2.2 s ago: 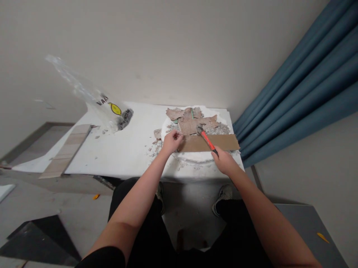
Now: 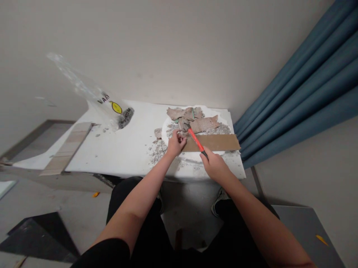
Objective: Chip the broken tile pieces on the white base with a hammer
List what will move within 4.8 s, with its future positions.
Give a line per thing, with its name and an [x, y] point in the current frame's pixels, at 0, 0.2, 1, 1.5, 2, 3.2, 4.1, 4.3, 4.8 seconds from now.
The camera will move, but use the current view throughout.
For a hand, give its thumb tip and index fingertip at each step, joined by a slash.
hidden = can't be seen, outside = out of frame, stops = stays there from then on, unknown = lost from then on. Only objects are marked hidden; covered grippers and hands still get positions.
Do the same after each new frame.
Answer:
red and black claw hammer: [200, 147] [200, 148] [201, 146] [201, 148] [199, 149] [210, 147] stops
left hand: [185, 139]/[182, 132] [185, 140]/[182, 130] [185, 140]/[181, 129] [186, 141]/[180, 127] [171, 137]/[171, 127] [161, 156]/[162, 157] [182, 137]/[180, 138] [186, 137]/[184, 138] [186, 138]/[184, 139]
right hand: [201, 155]/[199, 151] [201, 155]/[200, 152] [201, 155]/[200, 148] [203, 156]/[200, 150] [201, 158]/[199, 153] [211, 154]/[209, 148] stops

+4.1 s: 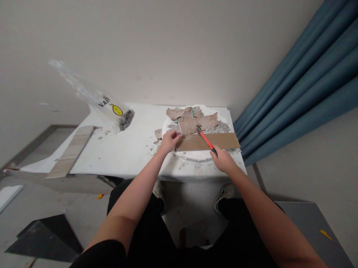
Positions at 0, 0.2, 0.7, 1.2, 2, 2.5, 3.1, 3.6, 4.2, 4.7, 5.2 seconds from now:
red and black claw hammer: [210, 145] [210, 145] [210, 145] [211, 144] [204, 144] [201, 147] [202, 146] [200, 150] [210, 144] stops
left hand: [182, 136]/[180, 137] [186, 136]/[184, 138] [186, 137]/[184, 138] [186, 138]/[187, 137] [187, 139]/[184, 129] [187, 139]/[184, 129] [187, 139]/[183, 130] [182, 139]/[182, 129] [160, 153]/[158, 153] [165, 154]/[164, 152] [179, 133]/[177, 134]
right hand: [211, 152]/[211, 147] [212, 152]/[211, 147] [212, 152]/[211, 147] [212, 151]/[211, 146] [204, 152]/[202, 147] [202, 154]/[201, 149] [203, 154]/[201, 150] [202, 157]/[199, 153] [211, 151]/[210, 148] stops

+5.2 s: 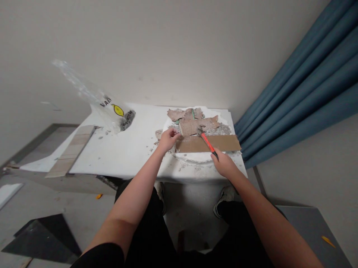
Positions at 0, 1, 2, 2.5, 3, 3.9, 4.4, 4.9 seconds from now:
red and black claw hammer: [211, 147] [211, 149] [211, 149] [211, 148] [211, 148] [203, 149] [204, 149] [203, 152]
left hand: [180, 135]/[178, 135] [186, 136]/[184, 136] [190, 137]/[187, 140] [190, 137]/[187, 140] [189, 138]/[188, 140] [189, 139]/[187, 142] [183, 139]/[184, 134] [163, 145]/[163, 140]
right hand: [212, 155]/[211, 149] [212, 156]/[211, 153] [212, 156]/[211, 152] [213, 156]/[211, 152] [212, 154]/[210, 151] [205, 156]/[203, 152] [204, 157]/[202, 153] [205, 159]/[203, 156]

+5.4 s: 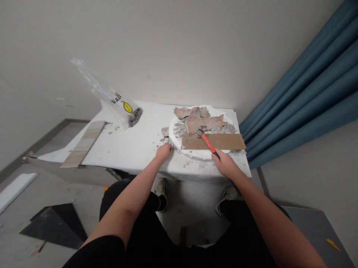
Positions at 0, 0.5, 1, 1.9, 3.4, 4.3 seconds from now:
left hand: [176, 152]/[173, 151] [187, 131]/[187, 130] [195, 135]/[193, 136] [196, 135]/[194, 137] [192, 138]/[190, 127] [186, 147]/[189, 142]
right hand: [213, 155]/[210, 151] [216, 151]/[214, 146] [217, 152]/[215, 148] [217, 151]/[215, 148] [211, 155]/[209, 151] [211, 146]/[212, 139]

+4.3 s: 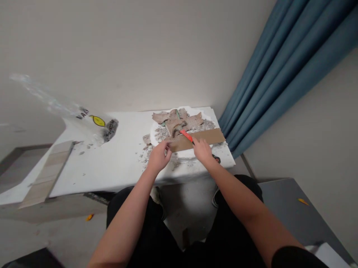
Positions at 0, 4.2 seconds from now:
left hand: [169, 150]/[171, 145] [163, 156]/[161, 158]

